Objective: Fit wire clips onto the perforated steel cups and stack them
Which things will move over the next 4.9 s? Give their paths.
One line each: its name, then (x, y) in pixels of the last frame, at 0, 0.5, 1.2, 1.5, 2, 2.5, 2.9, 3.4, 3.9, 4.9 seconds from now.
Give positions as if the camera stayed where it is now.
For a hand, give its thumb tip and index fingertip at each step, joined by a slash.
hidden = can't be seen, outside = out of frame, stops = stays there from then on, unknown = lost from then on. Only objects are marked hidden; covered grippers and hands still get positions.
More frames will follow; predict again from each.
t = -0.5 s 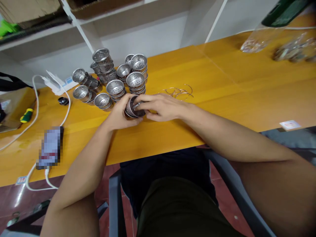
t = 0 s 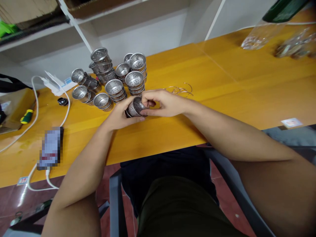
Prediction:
perforated steel cup: (137, 107) (140, 109) (89, 96) (93, 96) (99, 97) stops
perforated steel cup: (80, 93) (80, 93) (80, 93) (80, 93) (80, 93) (79, 93) (68, 89) (129, 110) (133, 113) (131, 111)
thin curved wire clip: (146, 105) (155, 96) hidden hidden hidden hidden hidden hidden hidden hidden
left hand: (146, 120)/(144, 101) (145, 125)/(145, 105) (102, 103)/(89, 89) (104, 101)/(89, 88) (100, 99)/(94, 92) (100, 102)/(95, 95) (95, 109)/(48, 74) (137, 126)/(133, 92) (137, 127)/(145, 103) (135, 124)/(142, 97)
right hand: (140, 116)/(149, 109) (160, 80)/(165, 90) (157, 95)/(160, 94) (155, 97)/(158, 95) (154, 98)/(158, 97) (153, 100)/(158, 99) (149, 86)/(156, 89) (141, 120)/(134, 120) (137, 123)/(145, 118) (135, 119)/(143, 114)

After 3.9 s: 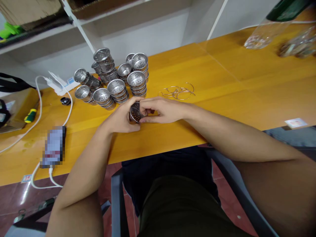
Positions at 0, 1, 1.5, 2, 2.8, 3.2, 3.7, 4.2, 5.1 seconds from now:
perforated steel cup: (135, 112) (134, 110) (134, 110) (134, 109) (87, 88) (97, 93) stops
left hand: (138, 126)/(146, 102) (137, 124)/(144, 97) (136, 123)/(143, 96) (137, 122)/(142, 96) (100, 91)/(86, 81) (108, 100)/(94, 85) (115, 103)/(98, 81) (113, 101)/(98, 82) (110, 102)/(95, 83)
right hand: (139, 122)/(147, 118) (137, 118)/(145, 113) (136, 118)/(144, 113) (135, 115)/(143, 112) (158, 95)/(162, 96) (156, 95)/(159, 95) (155, 97)/(158, 97) stops

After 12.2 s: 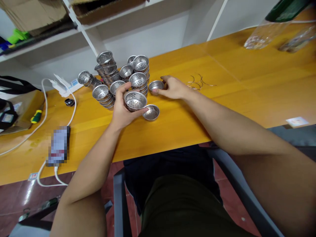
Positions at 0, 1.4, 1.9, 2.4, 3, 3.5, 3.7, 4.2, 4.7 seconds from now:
perforated steel cup: (135, 101) (141, 98) (142, 98) (147, 97) (156, 84) stops
perforated steel cup: (151, 113) (151, 113) (151, 113) (151, 113) (149, 112) (149, 111) (149, 112) (144, 107) (143, 108)
left hand: (147, 113)/(131, 85) (147, 111)/(136, 89) (144, 109)/(138, 90) (145, 110)/(139, 91) (151, 121)/(149, 103) (152, 121)/(148, 101) (153, 121)/(149, 104) (148, 117)/(145, 99) (148, 119)/(147, 102)
right hand: (151, 90)/(157, 85) (158, 80)/(164, 86) (173, 90)/(176, 86) (149, 110)/(139, 87) (152, 93)/(153, 82) (149, 90)/(153, 80) (150, 88)/(153, 80) (153, 81)/(152, 72) (152, 113)/(152, 111)

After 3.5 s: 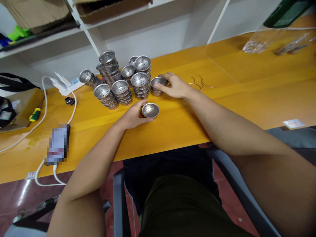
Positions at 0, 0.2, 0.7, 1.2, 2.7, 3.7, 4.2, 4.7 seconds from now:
perforated steel cup: (150, 111) (150, 111) (145, 106) (145, 108) (152, 100) (157, 79) stops
perforated steel cup: (143, 64) (143, 64) (143, 64) (143, 64) (143, 64) (143, 64) (143, 64) (150, 41)
left hand: (153, 121)/(149, 101) (153, 121)/(150, 104) (149, 116)/(146, 99) (149, 119)/(148, 101) (150, 112)/(145, 97) stops
right hand: (150, 90)/(154, 80) (151, 89)/(154, 80) (154, 81)/(154, 72) (153, 112)/(153, 111) (157, 109)/(150, 93) (149, 89)/(153, 75) (148, 73)/(150, 60) (143, 53)/(147, 55)

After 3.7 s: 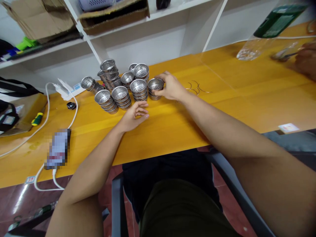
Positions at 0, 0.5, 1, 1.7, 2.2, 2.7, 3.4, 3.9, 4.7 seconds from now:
perforated steel cup: (141, 71) (141, 71) (148, 52) (136, 102) (139, 104) (145, 106) (156, 79) (156, 82) (155, 82)
left hand: (149, 118)/(147, 105) (149, 118)/(146, 105) (148, 118)/(146, 105) (136, 106)/(138, 100) (139, 108)/(139, 101) (148, 115)/(141, 102) (146, 113)/(144, 103) (148, 115)/(146, 106) (148, 116)/(145, 107)
right hand: (148, 94)/(152, 81) (147, 80)/(149, 68) (141, 62)/(146, 64) (141, 111)/(142, 111) (142, 101)/(152, 103) (167, 105)/(172, 103) (149, 93)/(147, 76) (154, 90)/(152, 82) (150, 92)/(149, 82)

